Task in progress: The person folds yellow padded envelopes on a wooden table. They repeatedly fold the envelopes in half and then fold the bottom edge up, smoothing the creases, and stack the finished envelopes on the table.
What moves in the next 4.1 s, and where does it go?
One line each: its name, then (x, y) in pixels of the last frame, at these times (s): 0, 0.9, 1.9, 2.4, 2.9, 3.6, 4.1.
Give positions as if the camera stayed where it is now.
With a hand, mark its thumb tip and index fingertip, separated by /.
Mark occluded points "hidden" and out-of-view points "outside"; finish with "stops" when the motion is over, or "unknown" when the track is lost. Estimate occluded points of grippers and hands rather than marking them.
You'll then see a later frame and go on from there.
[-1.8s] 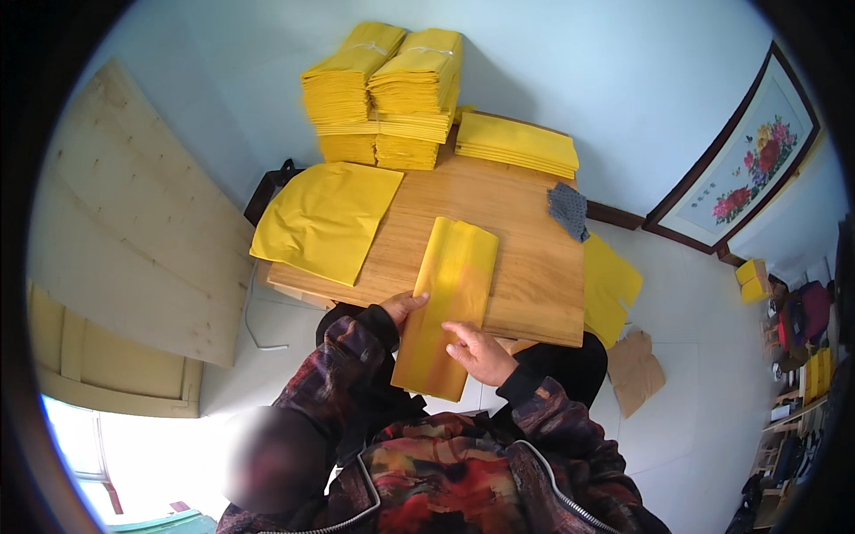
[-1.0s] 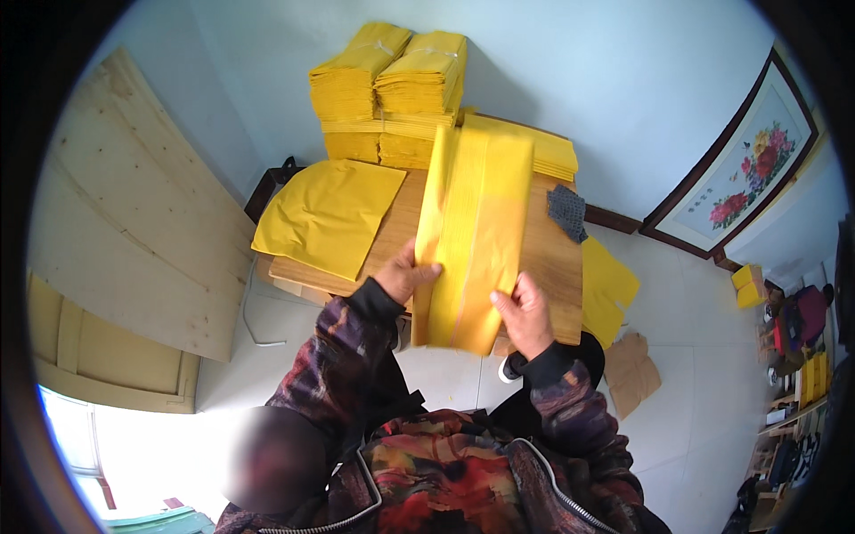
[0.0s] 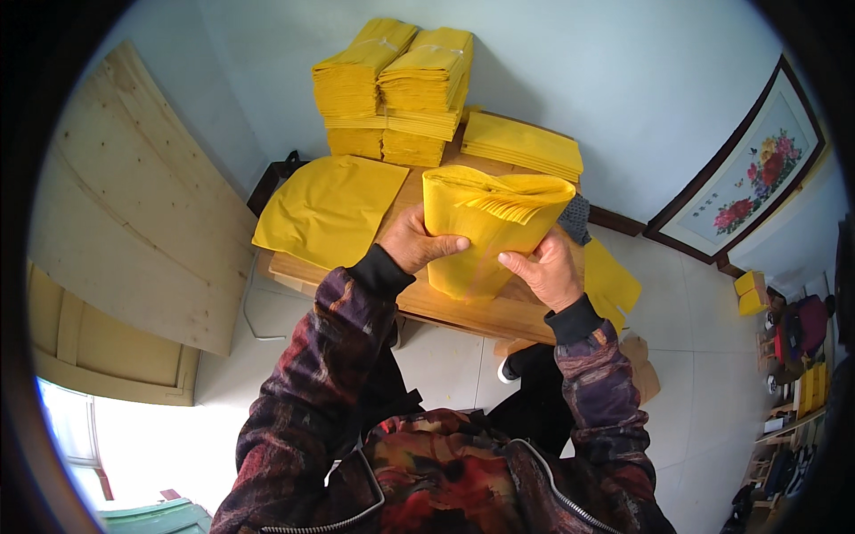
folded yellow envelope bundle: (484, 238) (481, 229) (489, 212) (473, 285) (467, 284) (451, 276) (467, 269)
left hand: (465, 241)/(471, 218) (465, 232)/(470, 210) (468, 204)/(465, 206) (442, 256)/(450, 264) (442, 269)/(445, 255) (432, 266)/(440, 241) (448, 239)/(459, 220)
right hand: (502, 253)/(507, 232) (498, 247)/(503, 221) (507, 230)/(507, 225) (493, 264)/(485, 263) (488, 263)/(481, 261) (481, 275)/(476, 278) (497, 315)/(495, 311)

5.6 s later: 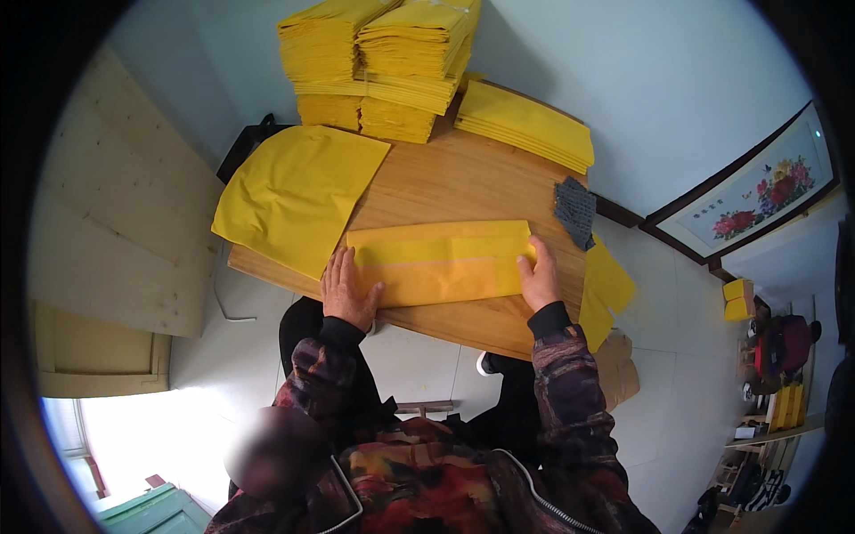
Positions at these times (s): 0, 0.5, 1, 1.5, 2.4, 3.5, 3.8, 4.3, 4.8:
folded yellow envelope bundle: (441, 263) (442, 261) (439, 261) (445, 283) (436, 299) (535, 173) (540, 113) (527, 120) (523, 123)
left hand: (377, 285)/(346, 248) (433, 281)/(422, 246) (396, 278)/(371, 241) (382, 295)/(367, 254) (355, 313)/(334, 284) (446, 154)/(448, 130) (473, 98)/(469, 82) (460, 99)/(452, 87) (453, 102)/(446, 87)
right hand: (523, 257)/(534, 237) (454, 263)/(456, 232) (496, 252)/(519, 224) (514, 308)/(534, 279) (521, 328)/(536, 320) (613, 216)/(620, 190) (606, 146)/(612, 134) (589, 143)/(592, 135) (583, 147)/(587, 140)

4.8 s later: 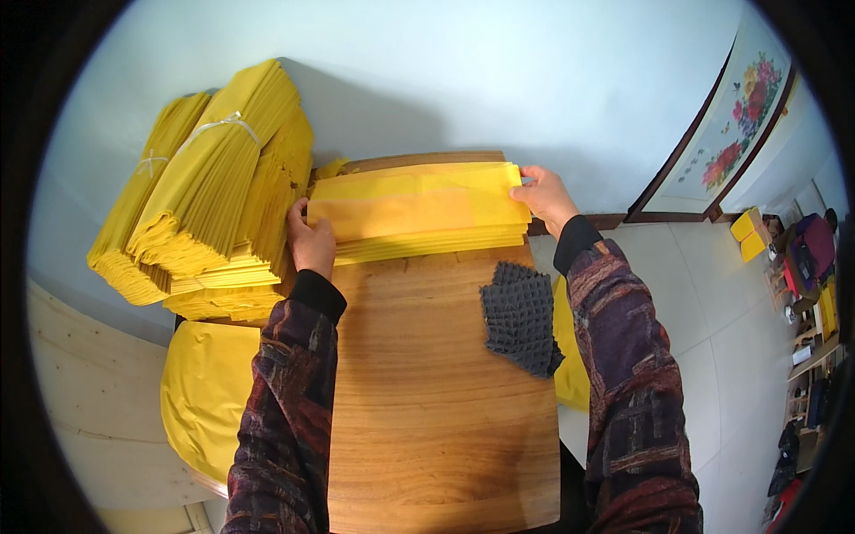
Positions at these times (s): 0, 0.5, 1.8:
left hand: (320, 218)/(306, 201) (323, 224)/(315, 209) (401, 211)/(378, 185)
right hand: (510, 192)/(515, 176) (510, 194)/(517, 180) (449, 196)/(456, 174)

